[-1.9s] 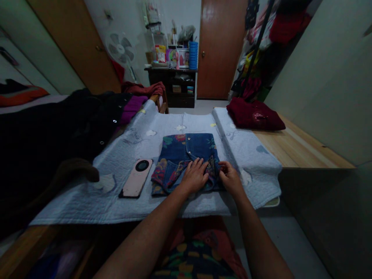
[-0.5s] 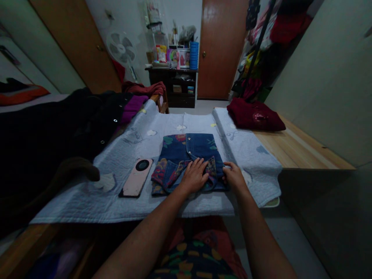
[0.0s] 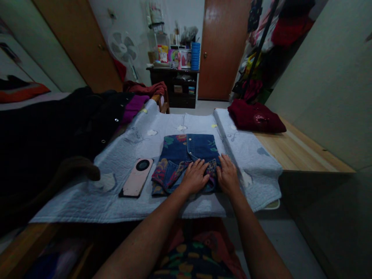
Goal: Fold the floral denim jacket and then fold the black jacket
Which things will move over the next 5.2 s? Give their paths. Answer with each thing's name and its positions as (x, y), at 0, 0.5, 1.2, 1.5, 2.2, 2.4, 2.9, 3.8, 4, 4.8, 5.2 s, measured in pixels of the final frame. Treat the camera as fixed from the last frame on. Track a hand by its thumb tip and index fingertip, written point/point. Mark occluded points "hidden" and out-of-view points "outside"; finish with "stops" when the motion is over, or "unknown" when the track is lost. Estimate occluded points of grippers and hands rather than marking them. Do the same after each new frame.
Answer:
left hand: (209, 175)/(209, 164) (204, 174)/(207, 165) (182, 172)/(186, 162) (183, 172)/(184, 161) (183, 160)/(182, 161) (182, 160)/(182, 162) (180, 160)/(183, 159) (180, 160)/(183, 160) (180, 160)/(183, 160) (180, 162)/(183, 161) (192, 184)/(195, 174)
right hand: (219, 168)/(217, 157) (211, 173)/(215, 162) (200, 175)/(199, 165) (200, 175)/(199, 166) (200, 176)/(199, 166) (201, 176)/(199, 166) (200, 176)/(199, 166) (195, 177)/(199, 166) (188, 182)/(197, 164) (196, 174)/(197, 165) (199, 179)/(194, 176)

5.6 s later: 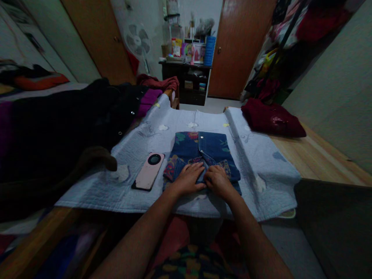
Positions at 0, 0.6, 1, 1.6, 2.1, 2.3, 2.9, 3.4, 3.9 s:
right hand: (205, 180)/(204, 180) (208, 176)/(207, 179) (212, 176)/(206, 176) (207, 178)/(205, 180) (210, 176)/(207, 179) stops

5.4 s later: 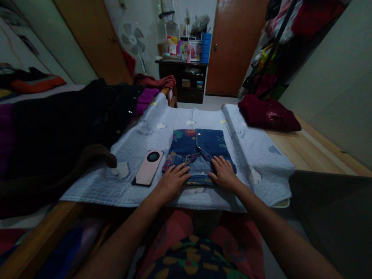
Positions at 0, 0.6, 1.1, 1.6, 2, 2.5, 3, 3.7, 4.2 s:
left hand: (185, 183)/(192, 176) (184, 184)/(190, 175) (189, 175)/(188, 160) (177, 158)/(174, 147) (193, 138)/(187, 130) (195, 141)/(189, 132) (190, 136)/(183, 132) (198, 132)/(197, 126) (202, 139)/(199, 130)
right hand: (209, 173)/(211, 160) (208, 178)/(211, 160) (208, 166)/(209, 155) (222, 152)/(223, 148) (205, 137)/(208, 130) (199, 139)/(203, 131) (201, 137)/(210, 132) (205, 136)/(208, 130) (204, 137)/(211, 132)

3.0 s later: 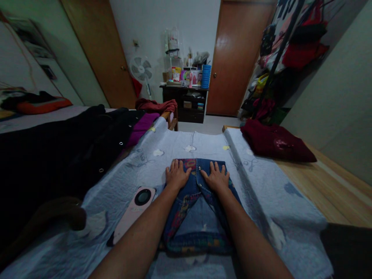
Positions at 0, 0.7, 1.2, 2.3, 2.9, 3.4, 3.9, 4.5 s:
left hand: (190, 168)/(181, 161) (199, 164)/(197, 156) (203, 171)/(200, 160) (202, 171)/(194, 159) stops
right hand: (202, 170)/(212, 162) (207, 168)/(210, 160) (205, 169)/(213, 161) (217, 191)/(221, 179) stops

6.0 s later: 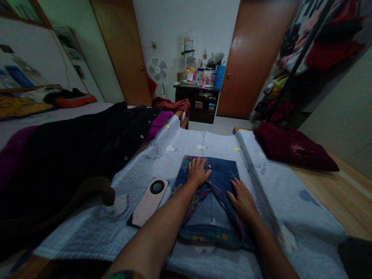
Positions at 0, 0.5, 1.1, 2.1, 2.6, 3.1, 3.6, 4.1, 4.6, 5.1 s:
left hand: (210, 171)/(205, 160) (210, 170)/(205, 160) (210, 170)/(205, 160) (210, 170)/(205, 160) (210, 170)/(205, 160) (209, 170)/(205, 160) (199, 176)/(192, 164) (187, 183)/(182, 170) (186, 190)/(183, 187) (185, 199)/(186, 187)
right hand: (229, 192)/(230, 181) (228, 191)/(231, 181) (228, 191)/(231, 181) (228, 192)/(231, 181) (229, 192)/(231, 181) (229, 191)/(231, 181) (228, 192)/(231, 181) (232, 187)/(235, 179) (236, 187)/(235, 185) (237, 181)/(230, 186)

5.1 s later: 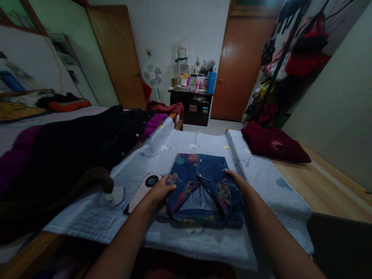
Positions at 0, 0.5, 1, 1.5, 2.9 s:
left hand: (177, 188)/(178, 179) (178, 181)/(180, 170) (184, 163)/(187, 154) (178, 165)/(176, 159) (180, 187)/(180, 179)
right hand: (223, 172)/(218, 177) (224, 173)/(220, 166) (231, 175)/(233, 165) (224, 190)/(229, 181) (215, 207)/(217, 193)

